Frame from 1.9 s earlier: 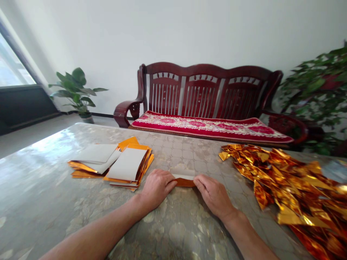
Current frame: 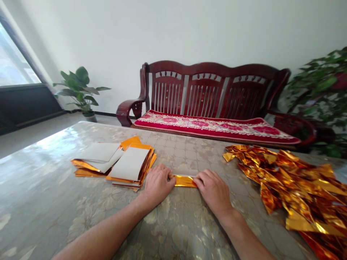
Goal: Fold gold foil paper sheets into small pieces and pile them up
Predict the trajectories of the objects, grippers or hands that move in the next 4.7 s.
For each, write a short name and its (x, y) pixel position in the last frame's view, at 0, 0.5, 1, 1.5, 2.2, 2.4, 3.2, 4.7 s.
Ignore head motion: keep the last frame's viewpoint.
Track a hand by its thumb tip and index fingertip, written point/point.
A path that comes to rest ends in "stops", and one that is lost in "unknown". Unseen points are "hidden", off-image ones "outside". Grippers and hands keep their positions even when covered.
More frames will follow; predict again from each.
left hand: (172, 177)/(170, 180) (172, 177)/(169, 173) (181, 188)/(188, 186) (183, 197)/(189, 186) (181, 211)/(186, 190) (183, 206)/(188, 191) (183, 191)/(184, 193) (175, 184)/(181, 185)
right hand: (196, 177)/(197, 182) (196, 178)/(198, 182) (196, 177)/(200, 182) (186, 195)/(183, 181) (192, 197)/(195, 177) (195, 189)/(192, 176) (188, 185)/(190, 190) (187, 185)/(187, 188)

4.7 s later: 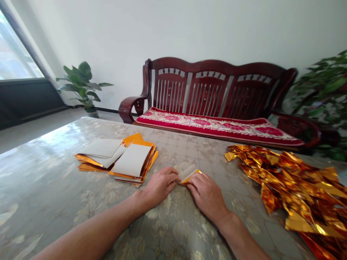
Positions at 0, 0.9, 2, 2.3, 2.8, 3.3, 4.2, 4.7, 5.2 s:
left hand: (176, 181)/(182, 183) (172, 181)/(179, 184) (178, 181)/(177, 184) (177, 180)/(177, 184) (178, 179)/(177, 183) (177, 178)/(176, 182) (177, 180)/(176, 182) (181, 181)/(185, 181) (181, 188)/(187, 186)
right hand: (188, 183)/(188, 186) (188, 180)/(190, 185) (189, 180)/(191, 185) (189, 180)/(191, 185) (189, 180)/(191, 185) (192, 180)/(192, 186) (192, 180)/(193, 185) (191, 180)/(192, 180) (195, 180)/(193, 182)

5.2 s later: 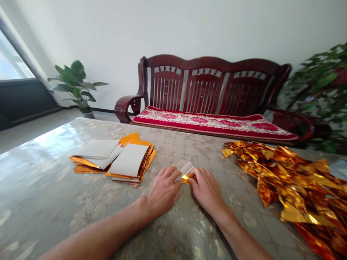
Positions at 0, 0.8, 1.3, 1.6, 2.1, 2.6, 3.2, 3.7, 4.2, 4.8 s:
gold foil paper sheet: (185, 176) (191, 182) (189, 182) (189, 183) (190, 184) (188, 185) (188, 187) stops
left hand: (179, 186)/(185, 184) (189, 192)/(185, 193) (189, 194)/(187, 193) (190, 194)/(191, 190) (191, 196)/(192, 188) (188, 196)/(190, 185) (188, 196)/(189, 185) stops
right hand: (192, 178)/(191, 180) (198, 174)/(198, 173) (196, 175)/(197, 173) (196, 176)/(197, 175) (194, 176)/(194, 176) (194, 177)/(192, 179) (192, 180)/(188, 182) (191, 181)/(189, 185) (190, 182)/(187, 185) (189, 183)/(185, 182)

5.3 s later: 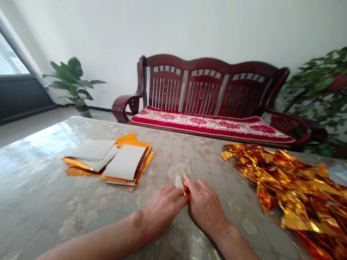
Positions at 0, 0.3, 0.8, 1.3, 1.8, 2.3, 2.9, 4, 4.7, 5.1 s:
gold foil paper sheet: (184, 188) (184, 186) (180, 181) stops
left hand: (185, 204)/(185, 203) (180, 202)/(180, 200) (175, 196)/(181, 192) (175, 198)/(181, 195) (174, 197)/(183, 193) (173, 198)/(182, 195) (176, 196)/(182, 192) (172, 198)/(179, 196) (171, 198)/(178, 196) (181, 194)/(177, 196)
right hand: (191, 190)/(184, 175) (194, 190)/(185, 177) (187, 187)/(183, 181) (185, 186)/(183, 181) (186, 183)/(182, 181) (186, 180)/(185, 183) (186, 180)/(184, 178) (195, 177)/(189, 176) (191, 177)/(185, 176) (189, 181)/(189, 185)

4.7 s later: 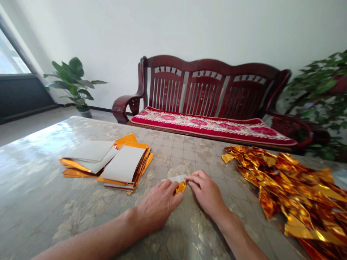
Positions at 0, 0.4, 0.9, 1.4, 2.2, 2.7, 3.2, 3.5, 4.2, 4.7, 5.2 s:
gold foil paper sheet: (180, 183) (179, 184) (180, 187) (180, 189) (181, 189) (175, 188) (174, 188) (174, 188) (174, 188) stops
left hand: (170, 201)/(178, 200) (180, 198)/(176, 200) (179, 191)/(177, 190) (178, 187)/(175, 189) (175, 186)/(174, 189) (175, 188)/(175, 184) (173, 192)/(173, 191) (173, 196)/(174, 198) (171, 192)/(171, 194) (168, 189)/(171, 176) (167, 186)/(168, 184)
right hand: (191, 180)/(184, 179) (188, 184)/(188, 188) (188, 186)/(189, 189) (188, 186)/(189, 188) (191, 181)/(190, 183) (183, 190)/(176, 191) (183, 192)/(174, 188) (182, 192)/(177, 193) (178, 190)/(180, 191) (183, 189)/(180, 176) (183, 189)/(182, 187)

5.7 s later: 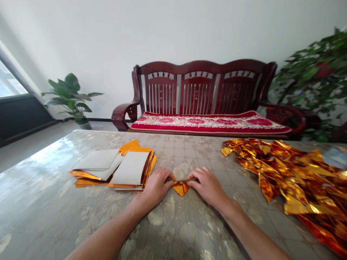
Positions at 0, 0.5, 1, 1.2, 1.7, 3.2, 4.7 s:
left hand: (172, 181)/(173, 183) (178, 187)/(189, 187) (181, 192)/(187, 191) (185, 192)/(186, 191) (175, 183)/(178, 180) (173, 184)/(170, 189) (179, 183)/(182, 187)

